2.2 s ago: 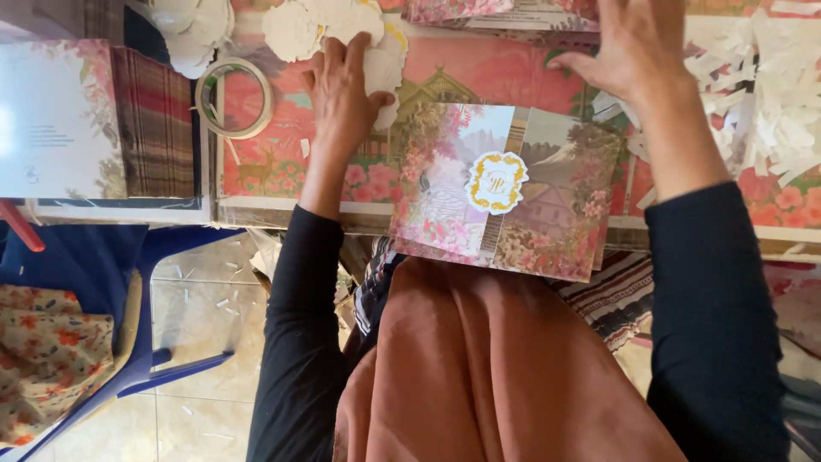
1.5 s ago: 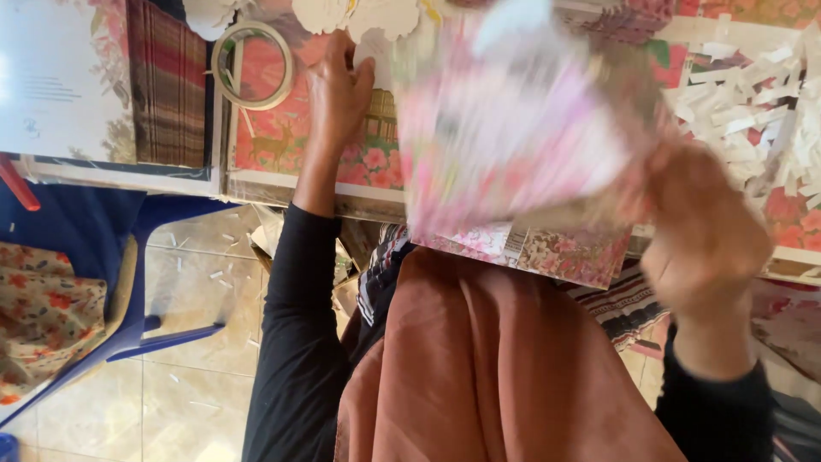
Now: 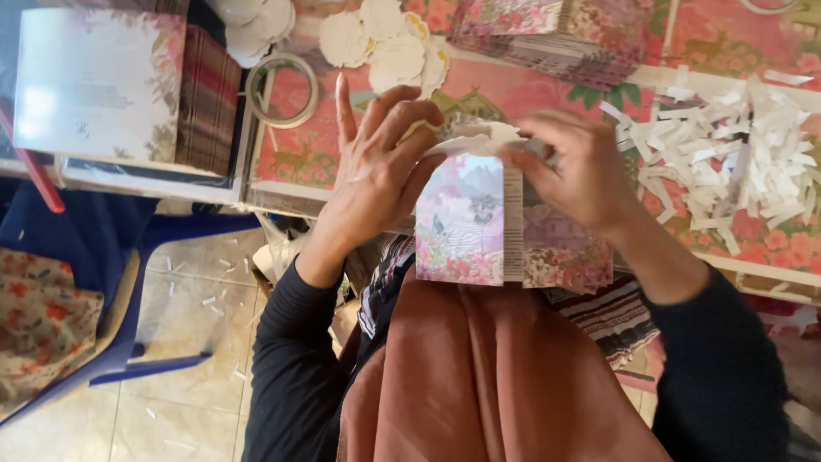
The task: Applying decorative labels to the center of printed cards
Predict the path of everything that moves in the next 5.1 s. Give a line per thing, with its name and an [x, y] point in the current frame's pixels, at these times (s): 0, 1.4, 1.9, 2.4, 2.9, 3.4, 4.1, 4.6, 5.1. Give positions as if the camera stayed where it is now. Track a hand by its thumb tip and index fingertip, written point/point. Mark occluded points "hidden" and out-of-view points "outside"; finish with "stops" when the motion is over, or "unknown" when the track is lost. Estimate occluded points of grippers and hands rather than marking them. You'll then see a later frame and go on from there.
floral gatefold card: [511, 221] [511, 221] [511, 221] [524, 208] [525, 202] [532, 204] stops
white and gold monogram label: [477, 139] [566, 174] [555, 171] [603, 168] [559, 185] [545, 211] [535, 219] [539, 217] [536, 211]
left hand: [442, 146]/[430, 142] [560, 193]/[574, 170] [539, 174]/[536, 197] [506, 214]/[494, 159] [544, 206]/[531, 180] [520, 195]/[510, 210] [526, 213]/[503, 218] [528, 233]/[525, 202] [526, 238]/[531, 197]
right hand: [506, 154]/[511, 131] [563, 173]/[581, 160] [613, 173]/[663, 148] [609, 183]/[632, 162] [570, 190]/[586, 166] [559, 213]/[574, 192] [542, 221]/[557, 209] [561, 178]/[583, 170] [626, 63]/[604, 69]

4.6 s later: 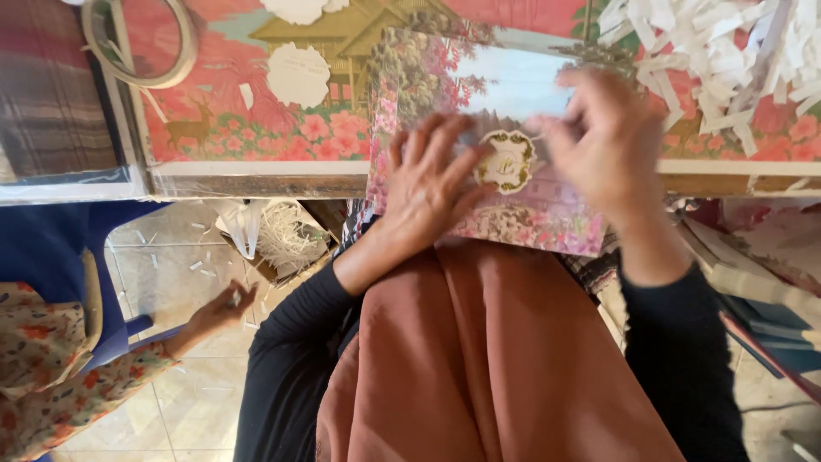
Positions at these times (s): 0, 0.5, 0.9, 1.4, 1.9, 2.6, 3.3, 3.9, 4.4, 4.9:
floral gatefold card: hidden hidden [513, 133] [509, 152] [509, 152] [509, 152] [501, 150] [495, 134] [495, 134] [502, 144]
white and gold monogram label: [298, 74] [298, 74] [298, 79] [508, 144] [551, 129] [577, 121] [561, 142] [496, 144] stops
left hand: [497, 183]/[489, 145] [495, 187]/[496, 136] [331, 101]/[263, 72] [501, 165]/[493, 164] [540, 169]/[558, 154] [544, 172]/[554, 109] [509, 152]/[490, 105] [482, 136]/[458, 145] [479, 141]/[448, 147] [479, 139]/[443, 138]
right hand: [532, 103]/[560, 89] outside [621, 191]/[594, 175] [522, 156]/[554, 122] [558, 123]/[566, 118] [580, 143]/[599, 135] [592, 137]/[581, 126] [507, 139]/[523, 124] [498, 137]/[510, 120] unknown

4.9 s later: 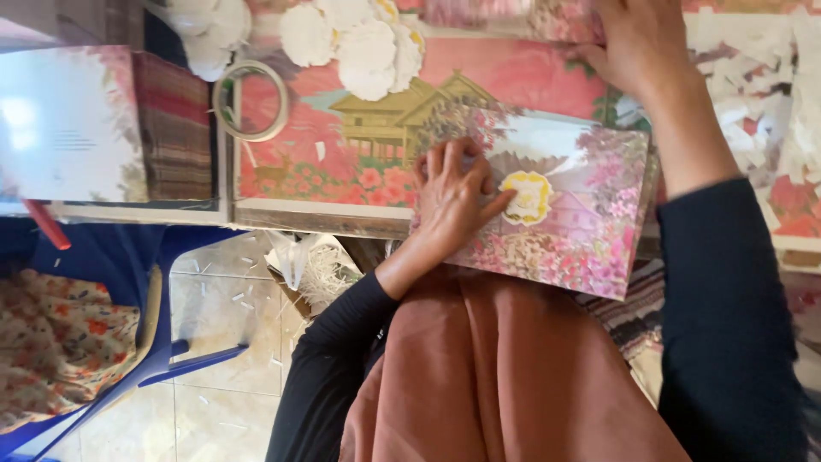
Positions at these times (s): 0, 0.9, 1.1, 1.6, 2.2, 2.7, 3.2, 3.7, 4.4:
white and gold monogram label: hidden [336, 84] [328, 95] [342, 83] [587, 172] [627, 189] [618, 174] [602, 165] [523, 191]
left hand: [513, 193]/[481, 190] [340, 94]/[306, 65] [330, 99]/[319, 95] [368, 85]/[354, 87] [574, 202]/[575, 194] [600, 204]/[613, 190] [590, 192]/[605, 172] [579, 207]/[586, 176] [495, 186]/[492, 198]

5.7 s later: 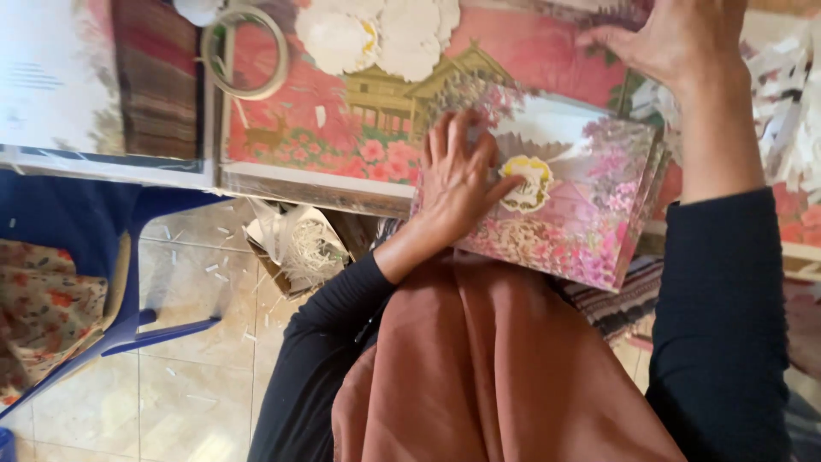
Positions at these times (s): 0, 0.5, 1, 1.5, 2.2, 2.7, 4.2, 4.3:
floral gatefold card: hidden [598, 7] [541, 179] [533, 181] stops
white and gold monogram label: hidden [358, 31] outside [630, 156] [638, 195] [625, 185] [529, 180] [528, 181]
left hand: [522, 179]/[487, 160] [367, 15]/outside outside [600, 192]/[618, 160] [610, 222]/[639, 191] [603, 218]/[631, 192] [519, 178]/[492, 182] [519, 181]/[490, 184]

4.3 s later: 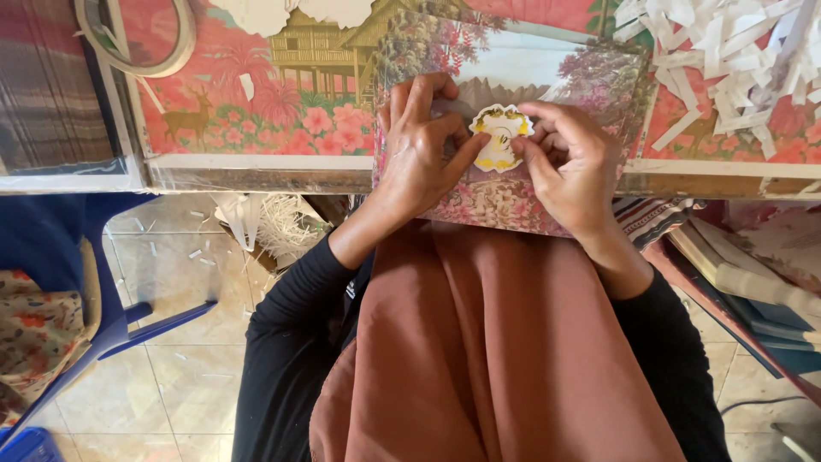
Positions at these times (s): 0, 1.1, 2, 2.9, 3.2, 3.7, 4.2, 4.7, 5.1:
white and gold monogram label: hidden hidden outside outside outside outside [572, 90] [579, 123] [596, 112]
left hand: [489, 139]/[457, 147] [487, 139]/[450, 133] [305, 6]/outside outside outside outside [547, 110]/[544, 105] [568, 144]/[570, 143] [588, 140]/[602, 119]

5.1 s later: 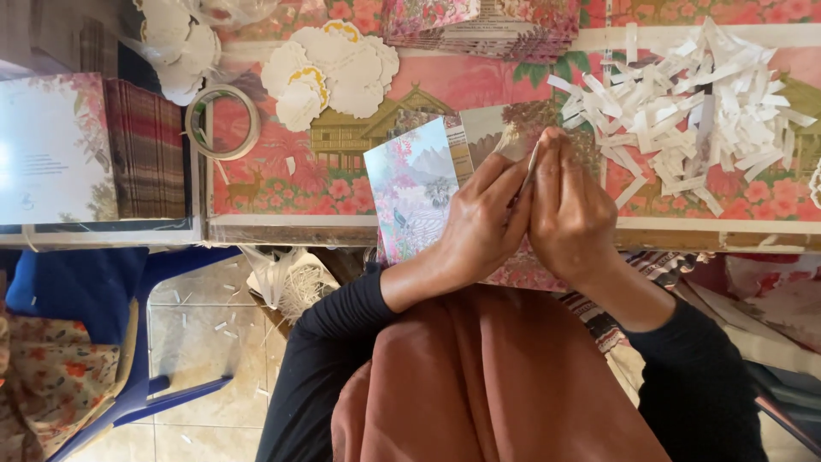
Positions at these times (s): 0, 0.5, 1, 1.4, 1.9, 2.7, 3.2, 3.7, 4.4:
floral gatefold card: [470, 190] [470, 190] [470, 190] [483, 199] [485, 196] stops
white and gold monogram label: [531, 167] [540, 162] [533, 156] [503, 181] [513, 185] [521, 181] [492, 190] [484, 195] [485, 194]
left hand: [531, 187]/[538, 173] [533, 184]/[531, 186] [528, 197]/[516, 173] [479, 211]/[462, 158] [483, 206]/[471, 162] [473, 186]/[470, 162] [472, 181]/[460, 193] [474, 192]/[453, 202] [477, 200]/[454, 195]
right hand: [537, 159]/[546, 137] [560, 160]/[569, 160] [535, 187]/[549, 177] [522, 184]/[523, 171] [529, 180]/[530, 176] [538, 179]/[542, 168] [509, 183]/[516, 177] [495, 188]/[504, 175] [497, 187]/[505, 164]

